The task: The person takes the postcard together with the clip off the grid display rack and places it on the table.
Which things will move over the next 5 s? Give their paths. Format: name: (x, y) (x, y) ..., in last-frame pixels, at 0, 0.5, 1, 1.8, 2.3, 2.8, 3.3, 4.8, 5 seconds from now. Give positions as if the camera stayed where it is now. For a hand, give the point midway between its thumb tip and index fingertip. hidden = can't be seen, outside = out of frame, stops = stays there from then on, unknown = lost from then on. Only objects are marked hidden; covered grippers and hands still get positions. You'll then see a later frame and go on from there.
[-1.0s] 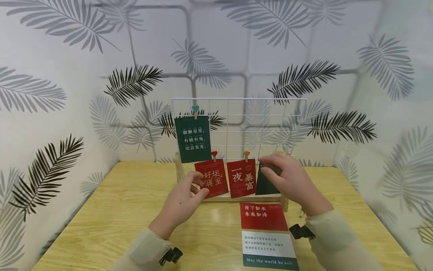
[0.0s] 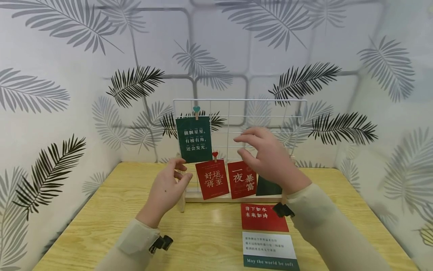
left hand: (193, 164) (187, 156) (186, 148) (187, 142) (188, 141) (186, 141) (185, 141) (186, 143) (186, 145)
right hand: (236, 145) (225, 136) (215, 122) (201, 112) (199, 112) (199, 111) (200, 110) (205, 109) (205, 112)

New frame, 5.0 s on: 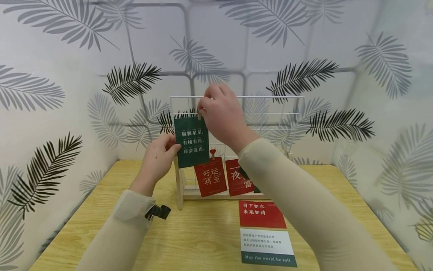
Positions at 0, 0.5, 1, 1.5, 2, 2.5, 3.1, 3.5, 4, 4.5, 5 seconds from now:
green postcard with three lines of white text: (193, 142) (195, 152) (201, 163) (206, 175) (212, 191) (216, 206) (221, 220) (223, 223) (223, 225) (223, 227) (229, 229)
wooden clip with teal heart: (200, 114) (207, 125) (226, 140) (250, 152) (271, 170) (286, 182) (308, 202) (312, 212) (312, 215) stops
left hand: (183, 143) (186, 152) (191, 163) (196, 173) (203, 185) (207, 198) (211, 211) (211, 215) (212, 213) (212, 211) (219, 205)
right hand: (202, 110) (209, 120) (229, 136) (251, 149) (272, 166) (286, 176) (303, 194) (307, 204) (307, 206) (305, 202) (300, 190)

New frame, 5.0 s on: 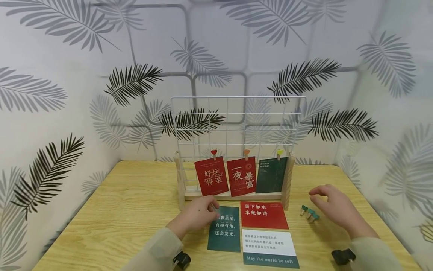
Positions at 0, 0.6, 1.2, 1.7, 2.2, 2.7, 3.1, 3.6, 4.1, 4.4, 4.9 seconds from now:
green postcard with faint large characters: (271, 175) (271, 175) (271, 175) (271, 175) (271, 175) (273, 175) (272, 177) (271, 178) (271, 182) (267, 184) (258, 188)
wooden clip with yellow heart: (279, 154) (279, 154) (279, 154) (279, 154) (279, 154) (279, 153) (279, 154) (280, 153) (285, 152) (292, 155) (298, 165)
left hand: (220, 206) (228, 196) (240, 188) (251, 180) (258, 174) (260, 172) (260, 173) (258, 173) (258, 175) (254, 176) (245, 179)
right hand: (302, 190) (296, 172) (288, 160) (281, 153) (277, 151) (275, 150) (275, 150) (278, 150) (283, 148) (289, 151) (296, 162)

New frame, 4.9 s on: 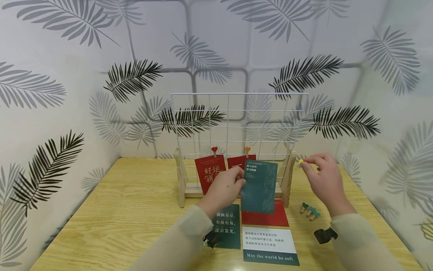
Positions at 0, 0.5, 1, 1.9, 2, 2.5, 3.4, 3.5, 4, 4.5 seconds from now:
green postcard with faint large characters: (259, 187) (242, 194) (220, 199) (190, 220) (190, 221) (193, 226) (199, 228) (206, 230) stops
wooden clip with yellow heart: (299, 163) (307, 178) (312, 188) (320, 208) (320, 209) (320, 211) (323, 215) stops
left hand: (245, 177) (230, 183) (210, 188) (182, 208) (182, 210) (185, 213) (189, 214) (191, 211) (201, 194) (211, 185)
right hand: (297, 160) (302, 171) (305, 181) (313, 198) (313, 199) (311, 200) (310, 198) (309, 196) (298, 184) (283, 175)

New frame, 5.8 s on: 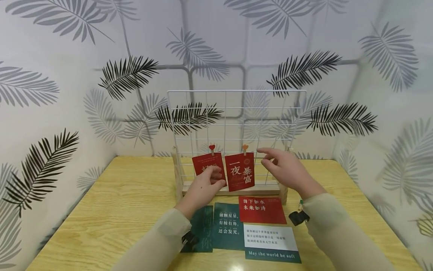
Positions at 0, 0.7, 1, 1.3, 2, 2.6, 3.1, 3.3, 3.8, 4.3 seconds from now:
red postcard reading 一夜暴富: (240, 172) (240, 171) (240, 172) (240, 173) (239, 174) (239, 175) (238, 176) (236, 176) (233, 179) (227, 182)
wooden clip with orange heart: (245, 149) (245, 149) (245, 149) (245, 149) (246, 149) (247, 150) (247, 148) (249, 148) (252, 149) (257, 155)
left hand: (224, 172) (229, 167) (230, 166) (230, 165) (230, 163) (230, 163) (229, 163) (228, 163) (224, 165) (220, 168)
right hand: (256, 154) (248, 146) (245, 145) (244, 145) (245, 145) (246, 146) (247, 144) (249, 144) (251, 145) (257, 151)

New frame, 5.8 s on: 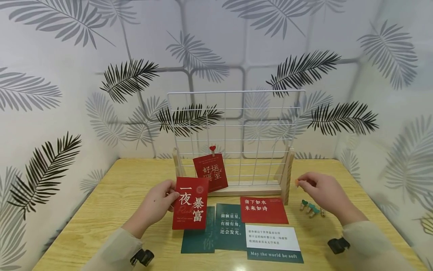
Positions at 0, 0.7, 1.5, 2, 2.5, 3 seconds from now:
red postcard reading 一夜暴富: (191, 203) (170, 217) (163, 226) (165, 231) stops
wooden clip with orange heart: (297, 184) (316, 202) (330, 214) stops
left hand: (185, 188) (166, 199) (162, 208) (162, 210) (166, 201) (170, 191)
right hand: (291, 179) (309, 192) (321, 202) (320, 203) (318, 196) (306, 188)

